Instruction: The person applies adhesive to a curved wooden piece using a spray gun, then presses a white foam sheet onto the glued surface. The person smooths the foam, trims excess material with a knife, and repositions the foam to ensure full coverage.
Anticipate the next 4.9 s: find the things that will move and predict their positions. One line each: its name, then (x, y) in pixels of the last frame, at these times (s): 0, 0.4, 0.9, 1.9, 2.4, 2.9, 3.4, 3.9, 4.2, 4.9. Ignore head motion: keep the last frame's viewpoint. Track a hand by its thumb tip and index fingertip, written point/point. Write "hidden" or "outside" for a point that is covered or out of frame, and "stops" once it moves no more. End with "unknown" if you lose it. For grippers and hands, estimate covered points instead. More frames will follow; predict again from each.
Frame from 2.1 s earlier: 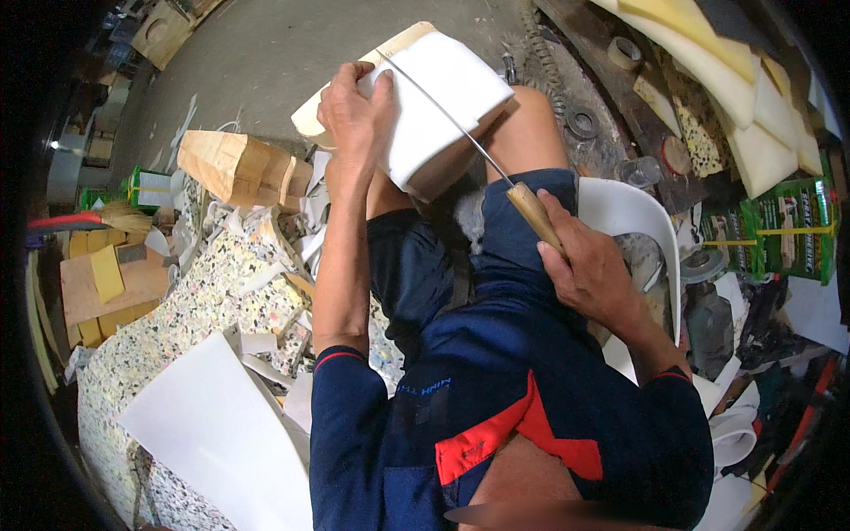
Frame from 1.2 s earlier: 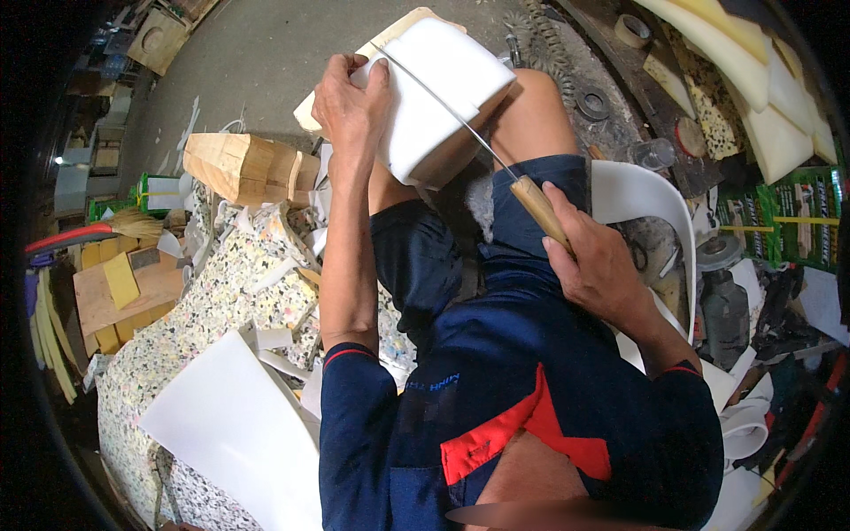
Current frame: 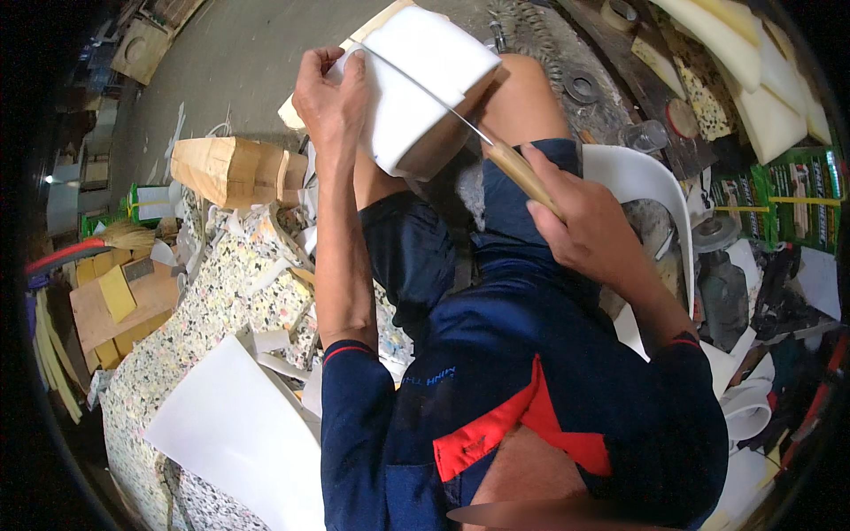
long knife with wooden handle: (465, 121) (521, 150) (660, 96) (641, 63) (587, 62) stops
curved wooden piece covered in white foam: (422, 93) (413, 87) (408, 94) (405, 92) (405, 82) (406, 82) (403, 81) (401, 88) (405, 91) (404, 96)
left hand: (356, 56)/(338, 55) (307, 41)/(306, 51) (364, 45)/(370, 27) (166, 191)/(156, 179) (371, 110)/(355, 79) (388, 116)/(357, 83) (417, 118)/(395, 85) (434, 121)/(404, 86) (344, 58)/(313, 55) (348, 57)/(342, 77)
right hand: (544, 214)/(537, 155) (607, 269)/(605, 211) (670, 169)/(687, 159) (629, 66)/(650, 71) (468, 22)/(460, 7) (446, 54)/(455, 20) (448, 55)/(458, 19) (449, 59)/(452, 17) (427, 49)/(422, 6) (414, 122)/(389, 83)

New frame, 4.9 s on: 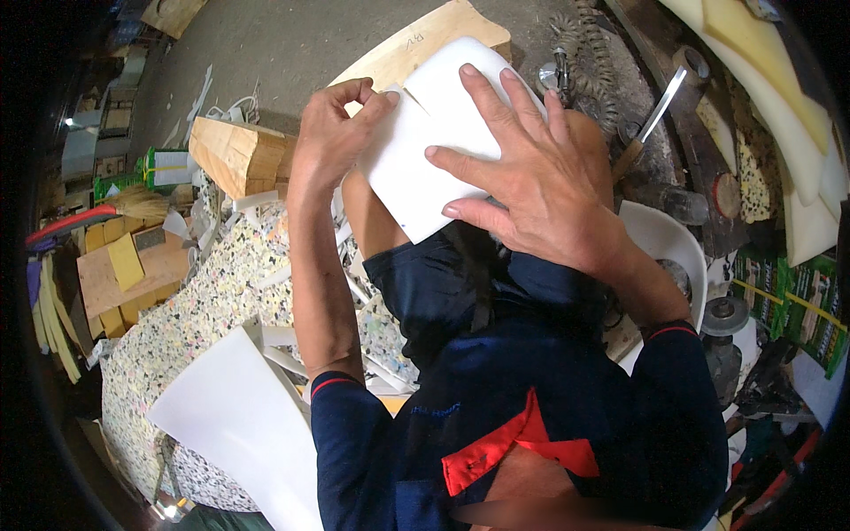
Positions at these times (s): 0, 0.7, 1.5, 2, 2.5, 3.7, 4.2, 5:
curved wooden piece covered in white foam: (448, 135) (451, 133) (453, 135) (463, 132) (470, 119) (439, 126) (448, 121) (449, 121)
left hand: (389, 94)/(380, 112) (394, 88)/(396, 92) (391, 94)/(389, 101) (414, 84)/(412, 87) (297, 87)/(318, 79) (417, 162)/(397, 119) (474, 216)/(459, 172) (479, 215)/(450, 162)
right hand: (458, 207)/(436, 154) (447, 223)/(443, 156) (447, 228)/(438, 155) (433, 238)/(438, 147) (399, 232)/(411, 126) (441, 121)/(450, 63) (534, 182)/(526, 142) (530, 188)/(502, 153)

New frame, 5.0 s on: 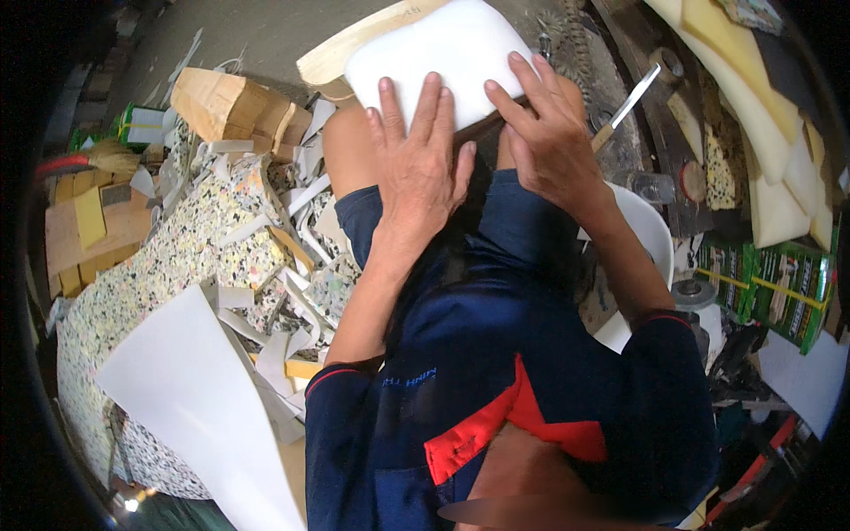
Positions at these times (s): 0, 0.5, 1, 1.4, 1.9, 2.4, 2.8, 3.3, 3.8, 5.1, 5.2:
curved wooden piece covered in white foam: (441, 72) (443, 72) (461, 75) (453, 80) (420, 74) (382, 84) (390, 88) (407, 105) (481, 171) (414, 56) (420, 64)
left hand: (463, 149)/(444, 92) (462, 146)/(433, 83) (368, 73)/(342, 71) (393, 74)/(348, 61) (358, 57)/(323, 44) (303, 76)/(280, 68) (287, 89)/(294, 82) (298, 138)/(350, 111) (297, 151)/(356, 124) (368, 10)/(341, 8) outside
right hand: (515, 124)/(493, 87) (515, 90)/(513, 49) (501, 14)/(480, 31) (484, 0)/(472, 10) outside/(428, 5) (371, 0)/outside (391, 11)/(410, 8) (454, 43)/(422, 63) (540, 82)/(500, 87) (474, 4)/(441, 6) (472, 2)/(439, 6)

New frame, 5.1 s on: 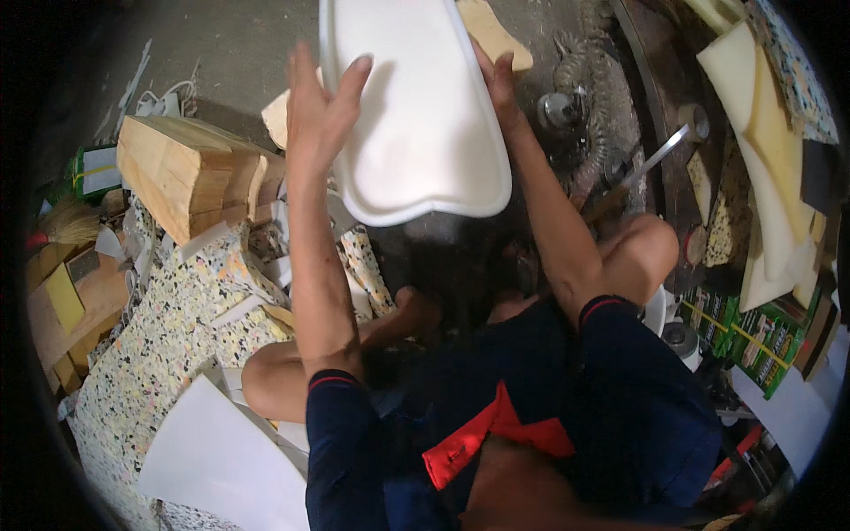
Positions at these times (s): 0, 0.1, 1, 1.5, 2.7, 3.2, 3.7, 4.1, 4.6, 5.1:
long knife with wooden handle: (635, 174) (635, 174) (635, 174) (635, 174) (635, 174) (635, 174) (637, 162) (682, 249) (687, 264) (666, 304)
curved wooden piece covered in white foam: (414, 100) (423, 111) (406, 77) (417, 88) (387, 75) stops
left hand: (362, 60)/(317, 46) (425, 42)/(386, 1) (276, 3)/(300, 13) outside (430, 146)/(387, 127) (377, 183)/(395, 196) (435, 256)/(430, 253) (448, 252)/(437, 244) (454, 263)/(443, 249) (471, 281)/(456, 261)
right hand: (511, 54)/(455, 36) (509, 49)/(452, 35) outside/(427, 7) outside outside (620, 215)/(619, 218) (598, 182)/(606, 186) (651, 278)/(677, 259) (672, 283)/(681, 262) (660, 312)/(657, 299)

